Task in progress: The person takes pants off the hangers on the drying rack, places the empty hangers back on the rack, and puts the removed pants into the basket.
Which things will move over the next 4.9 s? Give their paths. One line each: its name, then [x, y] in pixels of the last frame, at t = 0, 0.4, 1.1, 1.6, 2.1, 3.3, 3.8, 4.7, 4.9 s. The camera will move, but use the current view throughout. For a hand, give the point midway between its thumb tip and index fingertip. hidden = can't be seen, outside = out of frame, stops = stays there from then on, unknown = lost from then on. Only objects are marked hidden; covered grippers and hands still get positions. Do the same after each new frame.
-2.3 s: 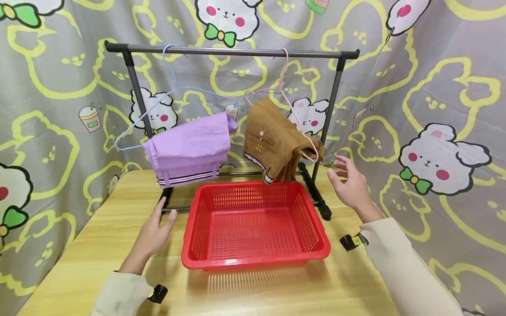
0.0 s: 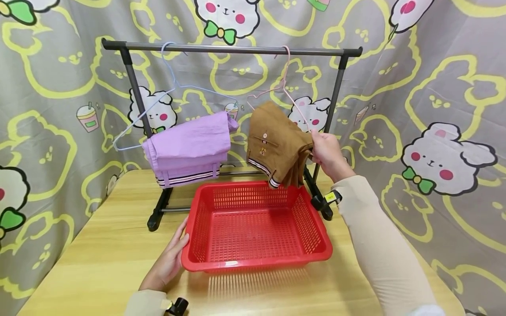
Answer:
pink wire hanger: [284, 88] [285, 87] [285, 87] [286, 84] stops
right hand: [315, 137] [322, 135] [323, 133] [325, 132] [327, 133] [329, 131] [330, 130] [336, 134] [336, 135]

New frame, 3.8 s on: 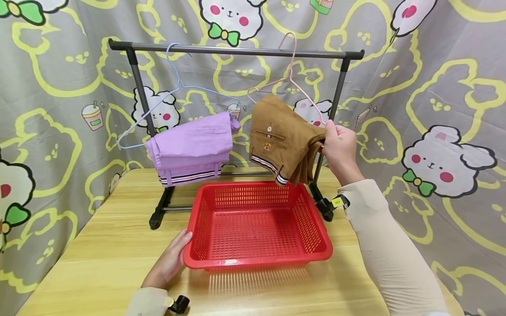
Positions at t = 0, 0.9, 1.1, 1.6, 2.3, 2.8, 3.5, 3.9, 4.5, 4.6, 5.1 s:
pink wire hanger: [290, 79] [290, 79] [290, 82] [290, 85] [287, 93] [288, 95] [289, 96] [289, 96] [286, 98] stops
brown pants: [283, 140] [283, 142] [284, 144] [284, 147] [283, 154] [284, 156] stops
left hand: [192, 232] [192, 232] [191, 232] [192, 231] [193, 233] [192, 228] [190, 201] [206, 190] [229, 172] [232, 170] [247, 177]
right hand: [332, 131] [337, 135] [337, 136] [337, 139] [337, 145] [338, 148] [339, 149] stops

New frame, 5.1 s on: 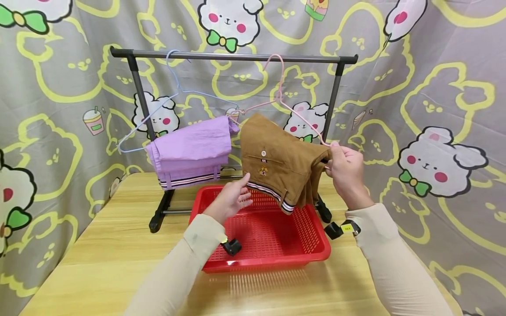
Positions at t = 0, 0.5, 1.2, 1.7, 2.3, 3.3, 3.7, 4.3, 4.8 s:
pink wire hanger: [280, 100] [281, 100] [284, 101] [288, 99] [286, 102] [287, 101] [290, 101] [292, 104] [291, 106]
left hand: [246, 178] [265, 186] [277, 176] [278, 178] [275, 184] [271, 181] [268, 180] [264, 177] [264, 173]
right hand: [336, 152] [335, 153] [337, 156] [341, 157] [341, 160] stops

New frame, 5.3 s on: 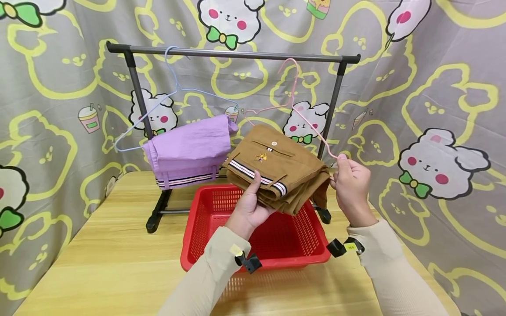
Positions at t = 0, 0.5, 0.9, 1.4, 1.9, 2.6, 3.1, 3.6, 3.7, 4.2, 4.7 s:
pink wire hanger: [292, 107] [292, 109] [291, 108] [291, 109] [288, 115] [286, 120] [283, 123] [284, 125] stops
brown pants: [277, 167] [277, 167] [276, 167] [275, 166] [273, 167] [272, 166] [269, 165] [268, 165] [267, 165] [265, 164] [264, 163]
right hand: [344, 166] [344, 165] [343, 166] [340, 169] [338, 173] [335, 177] [329, 180] [330, 182] [329, 182] [326, 182] [332, 184]

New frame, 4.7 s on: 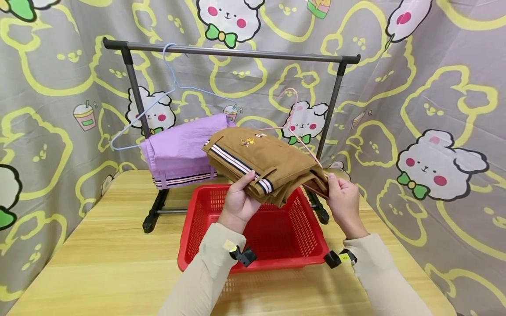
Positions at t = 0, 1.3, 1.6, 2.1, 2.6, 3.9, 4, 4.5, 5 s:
pink wire hanger: [285, 128] [293, 132] [293, 132] [317, 130] [312, 125] [323, 120] stops
brown pants: [263, 163] [264, 163] [263, 163] [261, 167] [266, 172] [279, 176] [280, 176] [279, 182] [274, 187]
left hand: [256, 167] [252, 169] [250, 169] [242, 167] [243, 171] [255, 167] [257, 167] [255, 171] [249, 175]
right hand: [331, 185] [337, 187] [339, 188] [353, 188] [350, 183] [357, 181] stops

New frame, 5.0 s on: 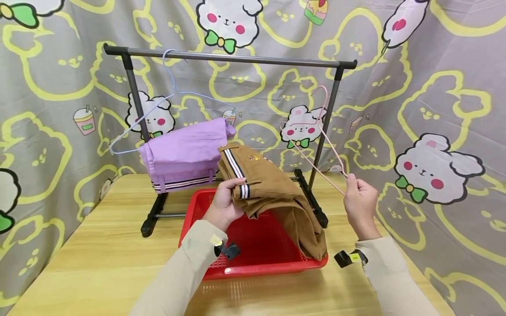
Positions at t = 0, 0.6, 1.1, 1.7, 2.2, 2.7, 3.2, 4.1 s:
pink wire hanger: [319, 126] [319, 126] [318, 125] [316, 126] [316, 126] [312, 126] stops
brown pants: [273, 190] [264, 196] [254, 203] [254, 212] [250, 216] [246, 218] [243, 219] [250, 222]
left hand: [248, 178] [241, 187] [242, 203] [235, 197] [229, 189] [218, 196] [209, 199] [217, 182]

